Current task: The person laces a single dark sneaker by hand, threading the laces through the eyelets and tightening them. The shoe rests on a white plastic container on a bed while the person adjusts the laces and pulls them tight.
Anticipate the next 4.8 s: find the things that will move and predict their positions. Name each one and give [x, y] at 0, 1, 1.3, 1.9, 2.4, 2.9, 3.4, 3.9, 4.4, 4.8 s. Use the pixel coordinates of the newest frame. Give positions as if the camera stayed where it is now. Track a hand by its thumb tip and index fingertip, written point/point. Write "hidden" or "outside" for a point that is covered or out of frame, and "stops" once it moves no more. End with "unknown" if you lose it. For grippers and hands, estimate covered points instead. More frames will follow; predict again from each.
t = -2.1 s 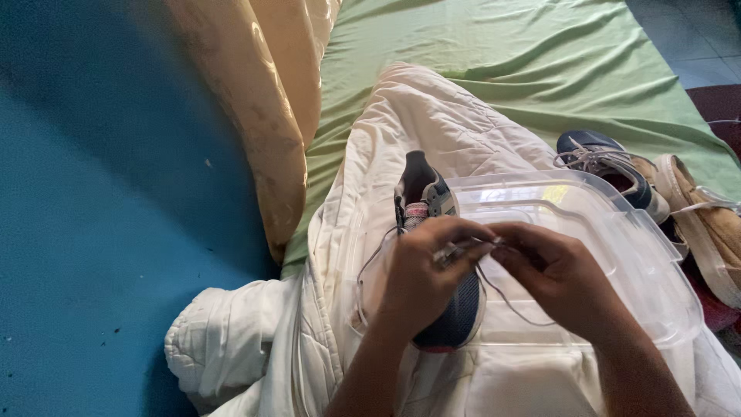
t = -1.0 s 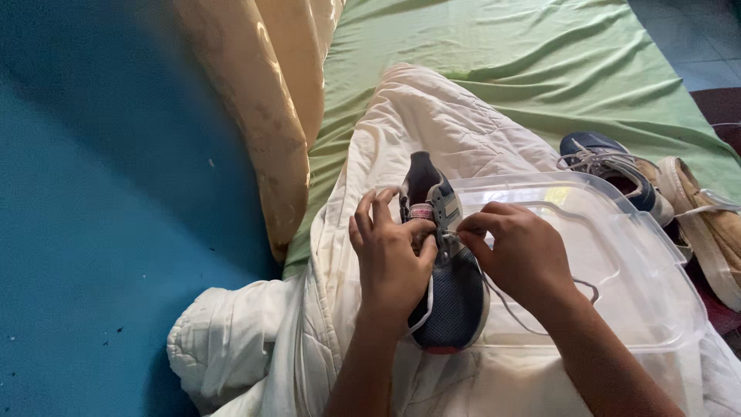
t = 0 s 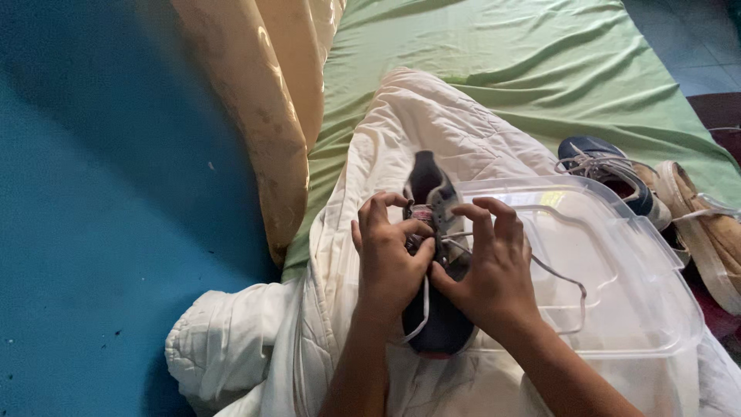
dark navy sneaker: [438, 257] [429, 253] [428, 253] [422, 250] [423, 252] [453, 247] [471, 251] [475, 250] [480, 246] [471, 246]
light gray shoelace: [445, 240] [394, 223] [417, 240] [399, 226] [380, 231] [438, 223] [454, 231] [464, 218] [520, 218] [489, 221]
left hand: [432, 244]/[429, 239] [288, 213]/[284, 214] [408, 231]/[398, 221] [363, 203]/[355, 197] [169, 244]/[171, 249] [295, 203]/[294, 190] [451, 235]/[449, 183] [455, 244]/[443, 206] [458, 220]/[449, 192] [454, 198]/[449, 190]
right hand: [433, 268]/[459, 206] [434, 263]/[453, 217] [432, 265]/[455, 217] [425, 261]/[465, 213] [428, 262]/[469, 208] [460, 249]/[473, 222] [466, 258]/[464, 198] [512, 182]/[499, 186] [684, 179]/[686, 154] [589, 236]/[586, 188]

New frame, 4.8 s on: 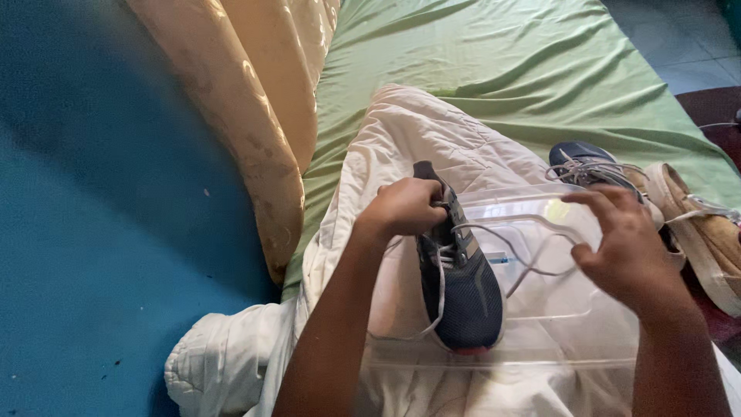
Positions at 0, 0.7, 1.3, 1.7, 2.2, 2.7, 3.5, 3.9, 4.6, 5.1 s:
dark navy sneaker: [459, 261] [488, 282] [490, 295] stops
light gray shoelace: [475, 235] [491, 244] [494, 244] [494, 248] [478, 265] [479, 268] [480, 266] [480, 264] [476, 267] [473, 268]
left hand: [439, 214]/[435, 205] [452, 238]/[459, 229] [447, 265]/[466, 246] [452, 265]/[468, 246] [455, 266]/[468, 243] [455, 267]/[465, 244] [463, 260]/[471, 242] [463, 263]/[471, 243] [462, 261]/[464, 239] [455, 259]/[444, 241]
right hand: [574, 246]/[567, 199] [544, 305]/[529, 284] [547, 300]/[537, 277] [539, 272]/[536, 258] [491, 266]/[493, 256] [489, 267]/[490, 254] [494, 260]/[486, 251] [493, 258]/[490, 251] [487, 261]/[479, 250] [479, 261]/[472, 254]

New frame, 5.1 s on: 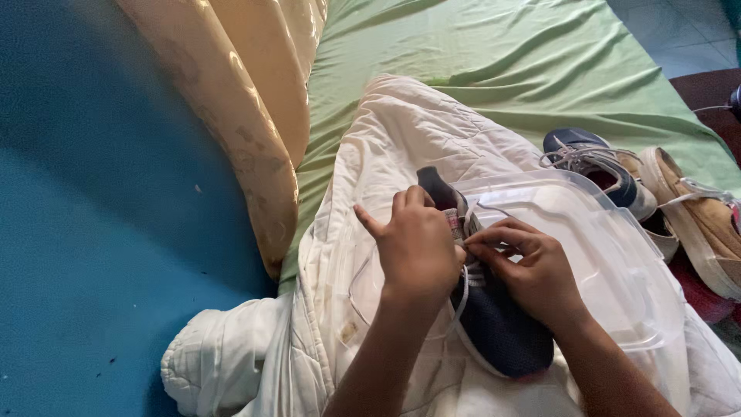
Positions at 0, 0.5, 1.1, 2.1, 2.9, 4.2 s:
light gray shoelace: [469, 257] [462, 245] [450, 237] [441, 227] [460, 247] [458, 252]
left hand: [451, 248]/[439, 231] [433, 235]/[427, 230] [396, 221]/[384, 195] [314, 182]/[306, 185] [466, 239]/[459, 224] [450, 237]/[436, 228]
right hand: [474, 250]/[467, 242] [475, 258]/[497, 209] [469, 258]/[505, 191] [474, 253]/[495, 199] [475, 267]/[492, 235] [476, 267]/[493, 223]

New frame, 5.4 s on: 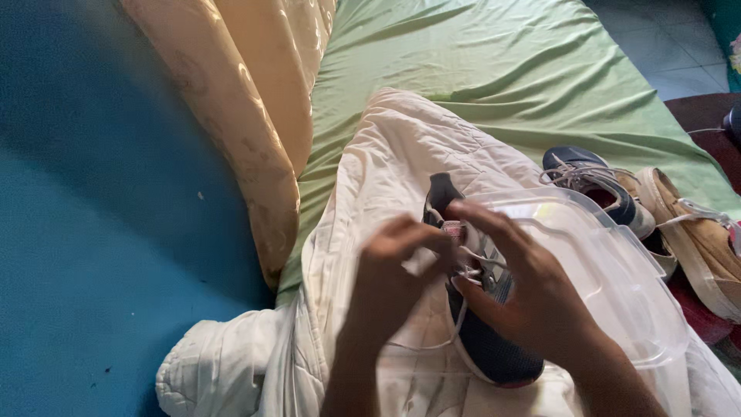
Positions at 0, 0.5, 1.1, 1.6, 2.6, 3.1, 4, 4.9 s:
dark navy sneaker: [479, 284] [483, 283] [484, 290] [484, 291] [485, 290] [495, 285] [502, 286] [502, 284]
light gray shoelace: [465, 264] [466, 257] [464, 262] [463, 262] [463, 259] [438, 243] [440, 240] [454, 242]
left hand: [444, 259]/[442, 246] [450, 238]/[438, 241] [444, 246]/[446, 250] [446, 246]/[446, 250] [447, 243]/[447, 245] [361, 229]/[367, 233] [404, 236]/[397, 231] [425, 236]/[406, 187]
right hand: [467, 285]/[466, 216] [486, 250]/[483, 236] [468, 257]/[466, 243] [461, 248]/[462, 236] [456, 280]/[461, 236] [473, 276]/[464, 232] [488, 239]/[473, 233] [491, 249]/[481, 222]

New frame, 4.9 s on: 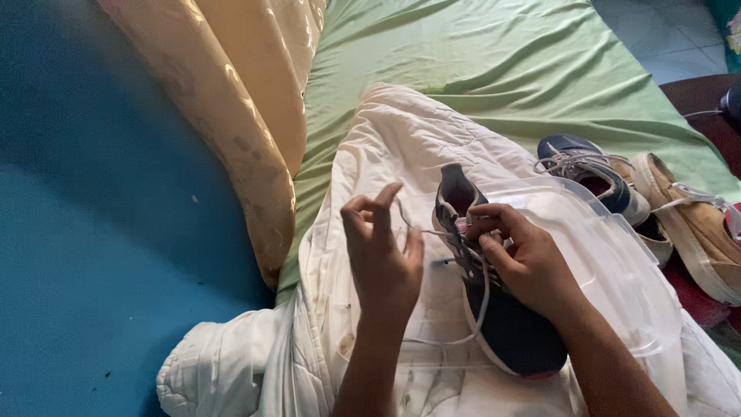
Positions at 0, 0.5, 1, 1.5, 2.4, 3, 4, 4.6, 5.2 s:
light gray shoelace: [446, 235] [422, 236] [423, 231] [466, 252] [445, 239] [444, 246] [477, 227] [492, 230] [488, 221]
left hand: [417, 230]/[395, 182] [352, 232]/[332, 231] [344, 251]/[359, 239] [427, 338]/[453, 342] [432, 233]/[428, 235] [442, 242]/[439, 243] [477, 264]/[441, 217] [476, 263]/[439, 217] [470, 264]/[436, 217]
right hand: [484, 241]/[473, 214] [483, 244]/[472, 220] [478, 242]/[471, 218] [481, 244]/[467, 252] [460, 243]/[460, 222] [462, 254]/[456, 235] [520, 210]/[518, 215] [589, 210]/[596, 182] [549, 203]/[552, 200]

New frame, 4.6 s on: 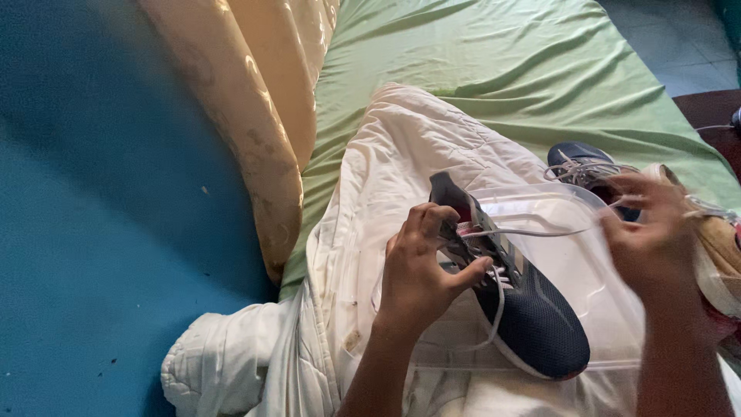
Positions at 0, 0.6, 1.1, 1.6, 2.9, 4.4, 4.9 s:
dark navy sneaker: [512, 280] [511, 282] [511, 280] [496, 276] stops
light gray shoelace: [504, 233] [500, 224] [511, 225] [484, 222] [504, 225] [479, 238] [478, 231]
left hand: [489, 265]/[452, 217] [482, 266]/[449, 217] [482, 266]/[447, 218] [468, 252]/[462, 219] [471, 244]/[454, 188] [476, 248]/[467, 244] [478, 252]/[471, 235]
right hand: [602, 217]/[611, 189] [562, 208]/[566, 205] [610, 210]/[617, 212] [535, 238]/[537, 202] [546, 274]/[533, 245] [488, 248]/[498, 229] [485, 259]/[487, 236]

